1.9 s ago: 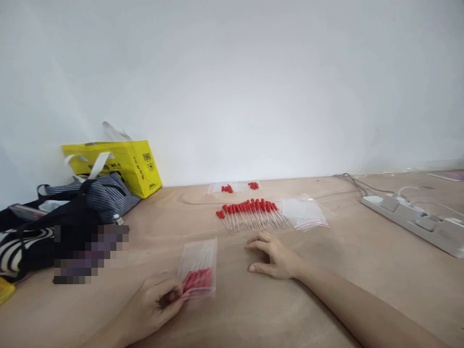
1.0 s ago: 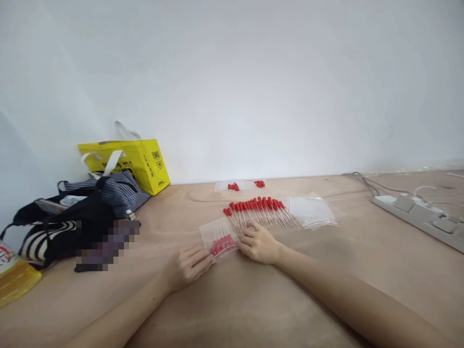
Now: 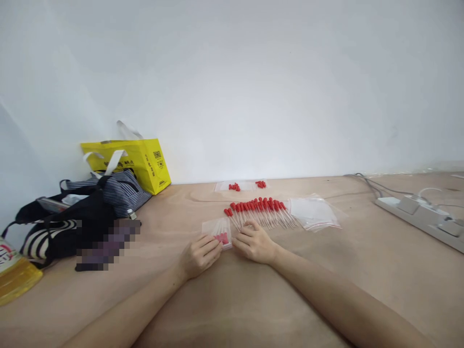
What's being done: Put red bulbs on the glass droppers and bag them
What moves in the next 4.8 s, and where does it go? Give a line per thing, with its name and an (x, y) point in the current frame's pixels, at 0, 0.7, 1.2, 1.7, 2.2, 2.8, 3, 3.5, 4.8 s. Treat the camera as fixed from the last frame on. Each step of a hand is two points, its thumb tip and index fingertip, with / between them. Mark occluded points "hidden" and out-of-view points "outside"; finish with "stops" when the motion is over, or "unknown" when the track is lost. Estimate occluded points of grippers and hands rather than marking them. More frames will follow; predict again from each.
clear zip bag of red droppers: (217, 234) (217, 232) (218, 232) (217, 230) (216, 231) (208, 225) (205, 218) stops
clear zip bag with red seal: hidden hidden hidden hidden hidden hidden hidden (319, 210) (261, 255)
left hand: (220, 249)/(224, 251) (223, 247)/(227, 245) (217, 245)/(222, 246) (224, 244)/(229, 244) (196, 248)/(203, 246) (213, 243)/(222, 235) (204, 233)/(213, 226) (203, 225)/(208, 215) (233, 254)/(242, 247)
right hand: (235, 241)/(238, 247) (236, 238)/(236, 242) (237, 239)/(237, 244) (233, 238)/(234, 244) (237, 240)/(234, 244) (277, 219)/(275, 220) (308, 206)/(317, 208) (311, 209)/(314, 215) (279, 246)/(281, 248)

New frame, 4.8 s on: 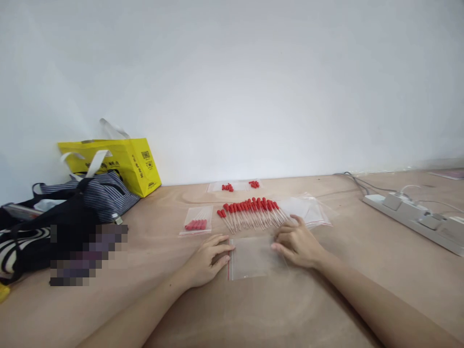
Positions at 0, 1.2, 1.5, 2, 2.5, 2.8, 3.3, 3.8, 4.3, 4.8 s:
clear zip bag with red seal: (255, 257) (253, 255) (253, 255) (253, 253) (252, 252) (251, 254) (251, 254) (251, 252) (247, 253) (245, 254)
glass dropper with red bulb: hidden hidden hidden hidden hidden hidden (229, 214) (211, 245) (243, 257) (249, 255)
left hand: (226, 257)/(236, 249) (234, 260)/(232, 251) (233, 264)/(236, 261) (235, 286)/(248, 256) (216, 225)/(222, 223) (216, 214)/(222, 214) (214, 212)/(223, 214) (191, 245)/(199, 244) (227, 257)/(228, 250) (215, 231)/(222, 227)
right hand: (273, 247)/(275, 249) (242, 277)/(235, 247) (243, 278)/(237, 245) (247, 278)/(245, 233) (250, 274)/(245, 234) (249, 276)/(245, 235) (248, 276)/(244, 237) (245, 274)/(242, 238) (238, 274)/(237, 240) (248, 278)/(243, 240)

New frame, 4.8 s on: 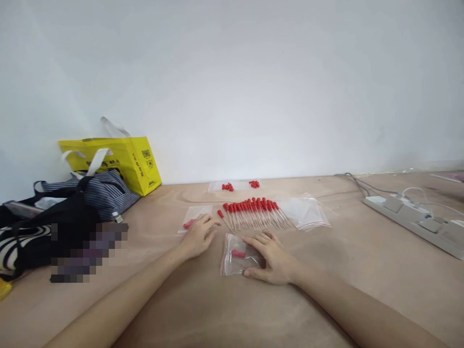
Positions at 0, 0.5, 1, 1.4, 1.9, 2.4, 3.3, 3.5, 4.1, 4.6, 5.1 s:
glass dropper with red bulb: (225, 221) (225, 223) (203, 237) (214, 244) (239, 247) (246, 252) (246, 248) (246, 248) (246, 248) (246, 248) hidden
glass dropper with red bulb: hidden hidden (229, 216) (229, 216) (229, 216) (229, 216) hidden hidden (195, 237) (226, 258) (248, 263)
left hand: (214, 231)/(222, 227) (218, 214)/(221, 218) (180, 234)/(192, 232) (190, 250)/(201, 246) (228, 248)/(230, 243) (231, 246)/(230, 240) unknown

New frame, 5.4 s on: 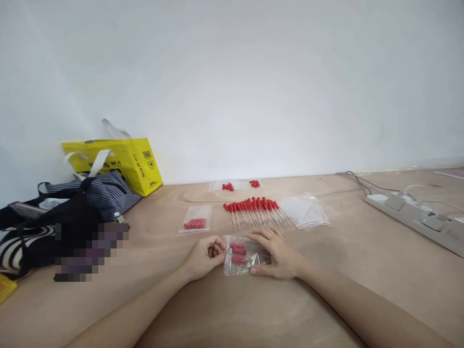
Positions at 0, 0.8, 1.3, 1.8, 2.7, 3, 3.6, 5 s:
glass dropper with red bulb: (229, 215) (229, 212) (202, 241) (217, 249) (246, 257) (246, 257) (246, 257) hidden
glass dropper with red bulb: hidden hidden (229, 215) (229, 215) (229, 215) (229, 215) (219, 212) (236, 270)
left hand: (226, 253)/(223, 251) (230, 200)/(230, 199) (200, 232)/(192, 227) (216, 249)/(211, 245) (230, 259)/(236, 264) (224, 232)/(223, 231) (218, 195)/(216, 194) (222, 271)/(232, 266)

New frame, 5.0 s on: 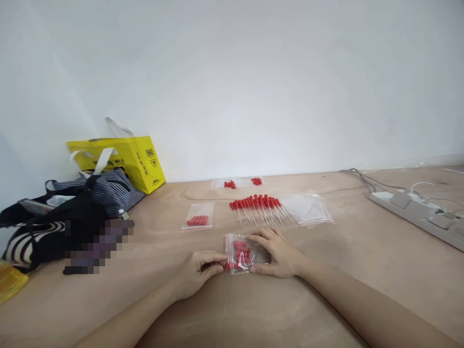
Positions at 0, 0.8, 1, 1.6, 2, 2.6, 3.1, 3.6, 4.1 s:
clear zip bag with red seal: (248, 253) (233, 261) (209, 266) (230, 243) (227, 238) (224, 237) stops
left hand: (224, 267)/(234, 262) (218, 264)/(214, 271) (196, 284)/(193, 291) (227, 272)/(228, 260) (217, 259)/(222, 260) (217, 253)/(221, 258) (217, 252)/(220, 256) (230, 247)/(232, 249) (233, 245)/(235, 247)
right hand: (254, 276)/(245, 239) (254, 283)/(243, 238) (255, 284)/(243, 240) (247, 262)/(243, 250) (245, 258)/(241, 252) (243, 255)/(240, 242) (243, 246)/(243, 249) (241, 242)/(241, 248) (241, 241)/(242, 248)

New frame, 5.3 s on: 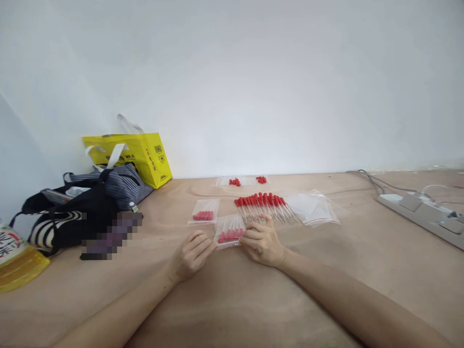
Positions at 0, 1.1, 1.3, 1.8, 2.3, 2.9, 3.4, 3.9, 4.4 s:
clear zip bag with red seal: (230, 231) (208, 207) stops
empty clear zip bag: hidden hidden (315, 205) (315, 203) (310, 187) (232, 244) (236, 247) stops
glass dropper with red bulb: hidden hidden hidden (290, 210) (290, 210) (290, 210) (289, 209) (275, 219) (273, 224)
left hand: (212, 247)/(218, 250) (202, 204)/(202, 202) (202, 209)/(203, 209) (214, 221)/(217, 220) (214, 219)/(217, 219) (243, 259)/(247, 235) (241, 259)/(245, 240) (242, 260)/(248, 238) (242, 259)/(245, 232)
right hand: (245, 239)/(242, 243) (302, 208)/(302, 203) (305, 210)/(304, 208) (302, 208)/(305, 213) (308, 195)/(309, 197) (252, 236)/(255, 239) (284, 205)/(287, 202) (282, 204)/(278, 208) (279, 215)/(283, 218)

